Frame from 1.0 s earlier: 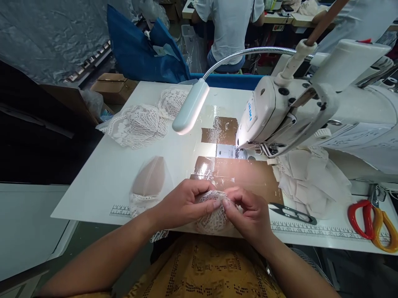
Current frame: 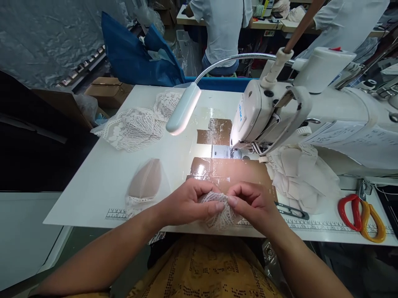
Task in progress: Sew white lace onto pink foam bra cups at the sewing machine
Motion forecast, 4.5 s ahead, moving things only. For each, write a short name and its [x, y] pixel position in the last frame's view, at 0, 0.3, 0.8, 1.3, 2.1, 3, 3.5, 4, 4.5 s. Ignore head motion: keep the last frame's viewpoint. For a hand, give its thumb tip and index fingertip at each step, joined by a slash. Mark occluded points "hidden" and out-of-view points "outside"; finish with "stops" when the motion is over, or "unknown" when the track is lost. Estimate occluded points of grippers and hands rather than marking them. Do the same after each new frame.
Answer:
pink foam bra cup with white lace: [217, 210] [206, 199] [208, 157] [210, 168] [211, 155] [193, 158] [193, 158] [154, 169] [121, 168]
pink foam bra cup with white lace: [146, 188] [146, 188] [146, 188] [146, 188] [146, 188] [154, 194] [192, 212] [317, 215] [214, 200]
left hand: [224, 209]/[221, 209] [212, 176]/[207, 182] [229, 168]/[224, 174] [226, 166]/[230, 161] [224, 158]/[232, 154] [136, 170]/[133, 175] [164, 212]/[170, 215] [167, 189]/[165, 174] [186, 195]/[189, 199]
right hand: [227, 199]/[231, 208] [235, 183]/[232, 184] [242, 169]/[232, 170] [240, 171]/[229, 170] [241, 172]/[228, 159] [234, 173]/[227, 166] [196, 223]/[194, 182] [293, 239]/[287, 226] [247, 203]/[252, 205]

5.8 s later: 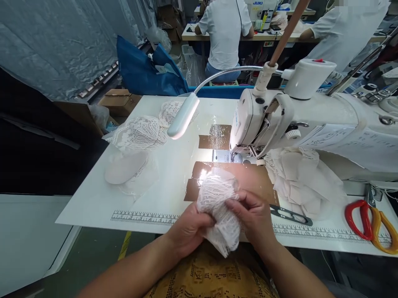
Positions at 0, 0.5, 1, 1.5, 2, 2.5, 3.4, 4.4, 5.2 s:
pink foam bra cup with white lace: [220, 209] [212, 225] [216, 216] [218, 217] [181, 165] [212, 161] [213, 158] [212, 190] [216, 187]
left hand: [221, 223]/[225, 204] [207, 225]/[213, 203] [219, 207]/[214, 210] [221, 205]/[222, 208] [170, 153]/[169, 159] [233, 178]/[225, 184] [227, 165]/[233, 162] [211, 189]/[225, 184] [224, 175]/[232, 165]
right hand: [227, 200]/[229, 207] [216, 215]/[216, 219] [225, 198]/[228, 207] [225, 199]/[226, 203] [251, 184]/[247, 182] [240, 177]/[234, 182] [243, 175]/[231, 171] [245, 181]/[231, 175] [243, 174]/[234, 168]

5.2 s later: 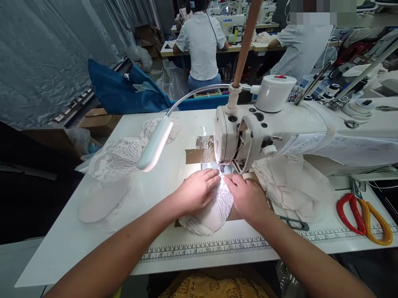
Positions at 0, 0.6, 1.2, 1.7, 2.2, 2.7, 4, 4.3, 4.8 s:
pink foam bra cup with white lace: [208, 205] [202, 190] [200, 192] [200, 192] [199, 191] [199, 185] [196, 171] [198, 173] [201, 194]
left hand: [215, 191]/[222, 178] [216, 193]/[215, 192] [213, 197]/[221, 195] [213, 201]/[225, 198] [216, 198]/[225, 188] [208, 193]/[222, 182] [208, 173]/[220, 169] [207, 177]/[216, 169] [216, 182]/[220, 176]
right hand: [235, 186]/[226, 180] [241, 190]/[229, 185] [246, 206]/[230, 206] [247, 208]/[228, 204] [242, 204]/[228, 201] [243, 201]/[230, 201] [234, 185]/[222, 176] [233, 184]/[221, 175] [234, 187]/[221, 180]

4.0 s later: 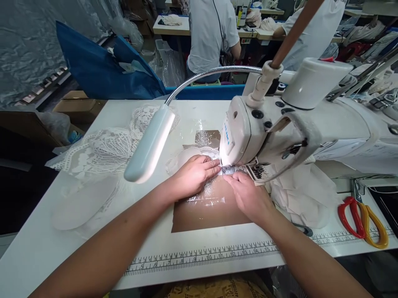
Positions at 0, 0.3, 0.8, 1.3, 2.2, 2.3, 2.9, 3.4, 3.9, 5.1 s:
pink foam bra cup with white lace: [196, 171] [198, 173] [201, 196] [202, 197] [203, 195] [203, 195] [205, 184] [204, 179] [202, 172] [204, 169]
left hand: [209, 173]/[222, 169] [208, 178]/[217, 168] [218, 183]/[222, 176] [218, 184]/[221, 177] [218, 189]/[224, 180] [218, 188]/[224, 179] [215, 183]/[223, 175] [219, 184]/[224, 177] [216, 185]/[220, 177] [219, 188]/[223, 176]
right hand: [237, 186]/[224, 176] [236, 186]/[223, 176] [237, 189]/[222, 180] [237, 189]/[224, 181] [237, 191]/[225, 185] [236, 190]/[224, 178] [236, 189]/[223, 177] [238, 191]/[225, 180] [235, 185]/[223, 176] [236, 185]/[224, 175]

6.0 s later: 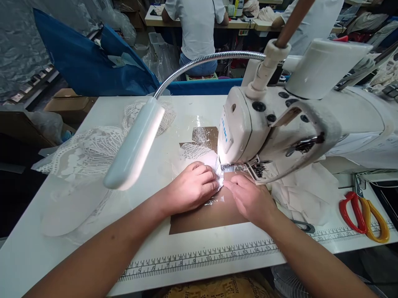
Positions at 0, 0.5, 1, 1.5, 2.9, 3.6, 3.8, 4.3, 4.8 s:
pink foam bra cup with white lace: [78, 209] [78, 209] [78, 209] [78, 209] [78, 209] [175, 288] [209, 220] [214, 209] [209, 207]
pink foam bra cup with white lace: [201, 168] [201, 168] [200, 166] [200, 166] [191, 159] [183, 152] stops
left hand: [217, 189]/[219, 187] [218, 191]/[221, 188] [218, 185]/[221, 178] [218, 192]/[223, 187] [192, 169]/[192, 154] [167, 259]/[178, 226] [210, 197]/[213, 184] [222, 193]/[222, 187] [218, 193]/[221, 175]
right hand: [238, 190]/[223, 182] [236, 191]/[222, 184] [237, 186]/[222, 174] [234, 187]/[221, 181] [229, 191]/[222, 181] [236, 188]/[227, 181] [235, 193]/[231, 198] [230, 192]/[225, 185] [229, 189]/[224, 180]

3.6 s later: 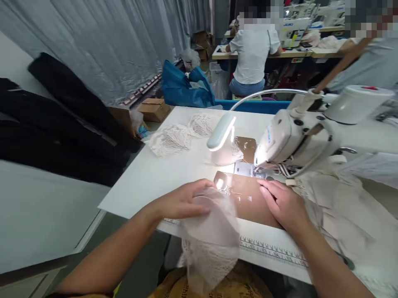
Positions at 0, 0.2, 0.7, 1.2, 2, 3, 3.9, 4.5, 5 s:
pink foam bra cup with white lace: [210, 232] [237, 207] [242, 202] [237, 199] [233, 188] [232, 186] [234, 182] [235, 176] [235, 172]
left hand: [211, 208]/[218, 195] [242, 187]/[246, 180] [252, 189]/[253, 186] [248, 189]/[253, 176] [248, 191]/[252, 183] [246, 185]/[255, 183] [247, 181]/[257, 179] [246, 177]/[252, 174] [245, 188]/[251, 183]
right hand: [266, 188]/[258, 182] [265, 191]/[259, 195] [259, 192]/[256, 186] [258, 190]/[255, 182] [267, 187]/[256, 180] [267, 191]/[254, 180] stops

